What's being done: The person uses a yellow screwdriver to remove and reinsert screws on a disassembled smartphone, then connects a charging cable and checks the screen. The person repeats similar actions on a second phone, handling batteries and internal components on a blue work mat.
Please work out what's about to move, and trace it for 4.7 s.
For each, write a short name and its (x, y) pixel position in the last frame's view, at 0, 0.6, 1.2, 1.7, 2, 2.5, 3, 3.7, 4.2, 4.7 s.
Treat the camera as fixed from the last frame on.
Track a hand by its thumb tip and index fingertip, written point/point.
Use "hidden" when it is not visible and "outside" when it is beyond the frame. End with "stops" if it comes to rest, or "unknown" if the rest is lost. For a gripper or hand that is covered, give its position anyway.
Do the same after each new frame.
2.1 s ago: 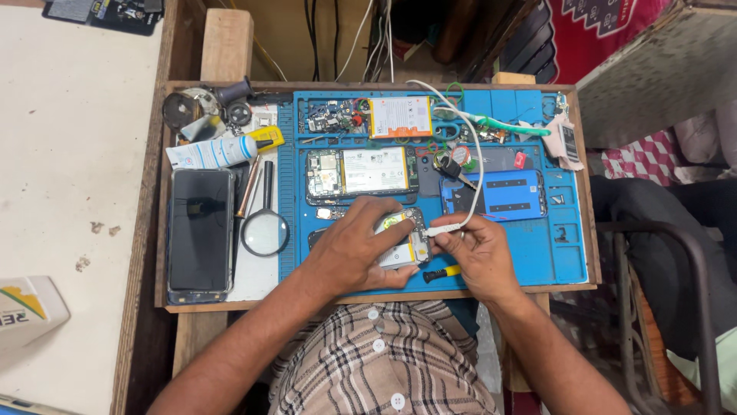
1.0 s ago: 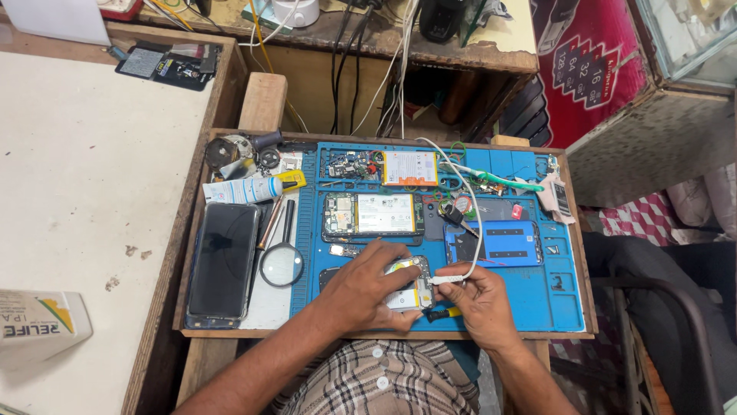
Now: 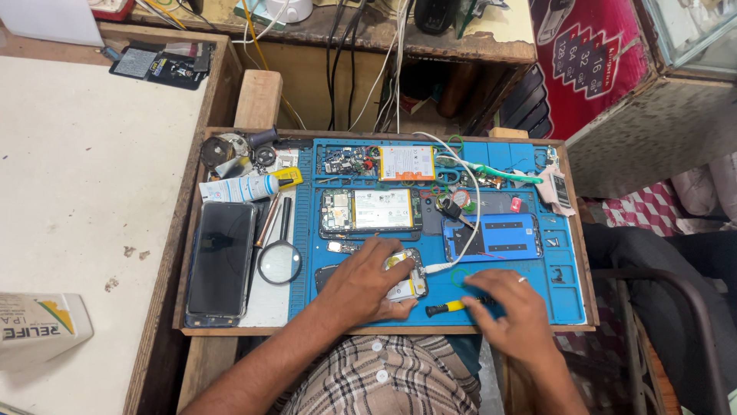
opened smartphone with exposed battery: (375, 279) (371, 279) (372, 279) (372, 278) (373, 277) (371, 282) (371, 281) (360, 281) stops
left hand: (409, 308)/(410, 264) (404, 306)/(409, 266) (407, 307)/(409, 264) (409, 308)/(408, 265) (410, 308)/(407, 265) (407, 311)/(408, 257) (409, 311)/(412, 252) (348, 270)/(343, 239) (340, 278)/(333, 251) (309, 262)/(299, 261)
right hand: (466, 301)/(471, 281) (467, 310)/(468, 295) (471, 311)/(470, 293) (472, 310)/(470, 294) (472, 309)/(471, 292) (470, 310)/(470, 294) (469, 311)/(468, 295) (475, 327)/(478, 278) (476, 327)/(476, 280) (466, 369)/(448, 336)

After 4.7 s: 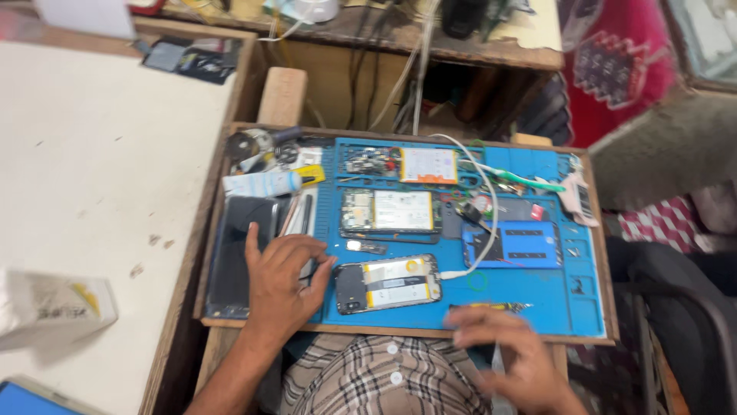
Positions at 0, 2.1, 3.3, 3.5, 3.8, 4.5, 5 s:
roll of masking tape: hidden outside hidden hidden (190, 374) (479, 275) (482, 273)
right hand: (481, 381)/(463, 346) (374, 335)/(376, 329) (415, 350)/(414, 340) (423, 354)/(421, 342) (450, 396)/(423, 361) (467, 328)/(481, 306) (452, 318)/(471, 302)

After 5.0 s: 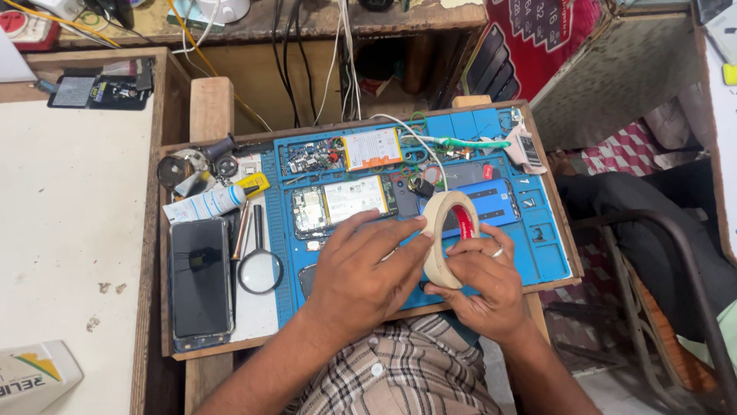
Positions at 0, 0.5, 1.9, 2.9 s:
roll of masking tape: (450, 239) (439, 244) (407, 228) (384, 210)
left hand: (419, 259)/(424, 238) (405, 251)/(404, 237) (411, 268)/(400, 230) (395, 252)/(394, 221)
right hand: (423, 291)/(437, 271) (428, 303)/(433, 274) (422, 248)/(426, 242) (405, 248)/(412, 245)

